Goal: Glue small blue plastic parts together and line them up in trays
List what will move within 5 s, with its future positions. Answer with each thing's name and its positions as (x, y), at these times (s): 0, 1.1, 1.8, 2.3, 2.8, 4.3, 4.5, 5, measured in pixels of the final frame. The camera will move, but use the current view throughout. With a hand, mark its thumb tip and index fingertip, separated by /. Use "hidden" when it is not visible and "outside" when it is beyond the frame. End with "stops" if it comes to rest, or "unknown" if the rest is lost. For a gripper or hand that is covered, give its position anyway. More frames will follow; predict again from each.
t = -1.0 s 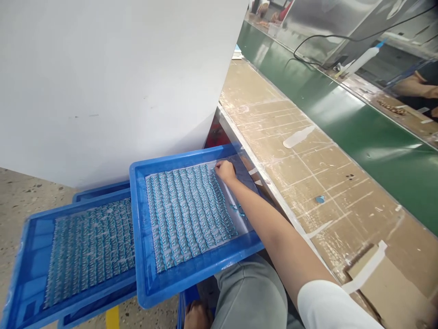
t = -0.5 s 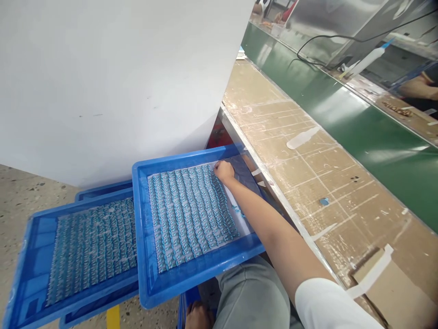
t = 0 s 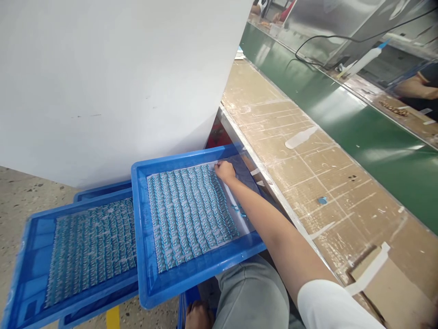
right hand: (216, 167)/(217, 168) (215, 170)/(217, 168) (215, 169)/(214, 167) (214, 170)/(214, 168) (213, 171)/(214, 168) (236, 197)/(234, 195) (242, 191)/(239, 187) (238, 199)/(237, 200)

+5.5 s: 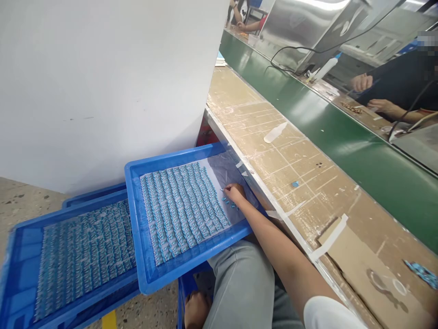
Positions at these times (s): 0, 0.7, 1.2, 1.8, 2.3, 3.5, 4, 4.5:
small blue plastic part: (224, 190) (210, 161) (205, 162) (205, 162) (204, 166) stops
right hand: (224, 190)/(225, 190) (210, 163)/(211, 162) (206, 165)/(205, 163) (205, 163)/(206, 162) (219, 196)/(224, 190) (216, 186)/(219, 186) (224, 190)/(223, 186) (224, 187)/(223, 184)

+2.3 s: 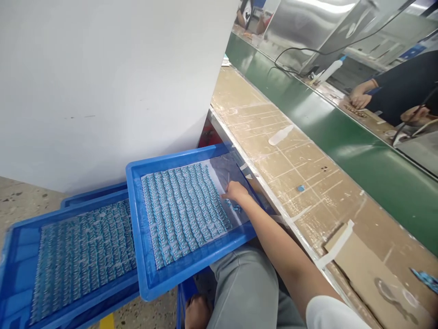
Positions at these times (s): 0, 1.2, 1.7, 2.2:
right hand: (222, 198)/(227, 193) (218, 188)/(222, 188) (227, 192)/(225, 188) (226, 189)/(225, 186)

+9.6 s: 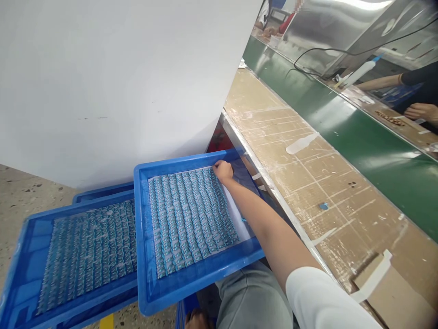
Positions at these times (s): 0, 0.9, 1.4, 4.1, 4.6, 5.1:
right hand: (215, 167)/(215, 166) (242, 221)/(243, 221) (244, 225)/(244, 222) unknown

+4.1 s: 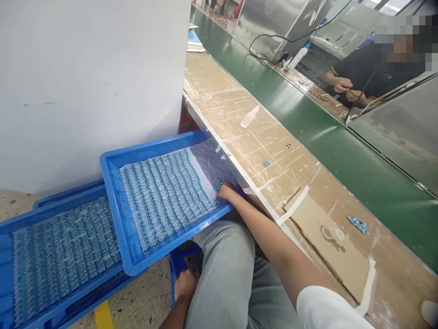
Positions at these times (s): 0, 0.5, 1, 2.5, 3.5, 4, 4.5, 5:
small blue plastic part: hidden hidden hidden (215, 184) (213, 188) (214, 189) (214, 189) (215, 196)

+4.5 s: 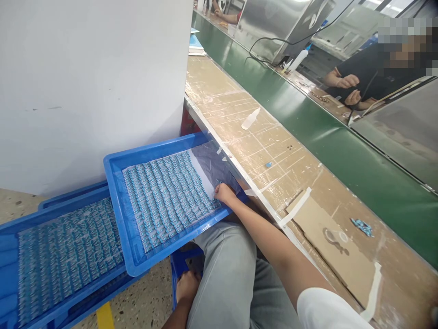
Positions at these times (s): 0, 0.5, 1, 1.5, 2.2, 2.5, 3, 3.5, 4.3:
right hand: (217, 198)/(216, 194) (219, 202)/(219, 198) (220, 203)/(220, 198) (220, 203)/(220, 197) (217, 198)/(217, 195) (218, 199)/(217, 196) (219, 187)/(221, 186) unknown

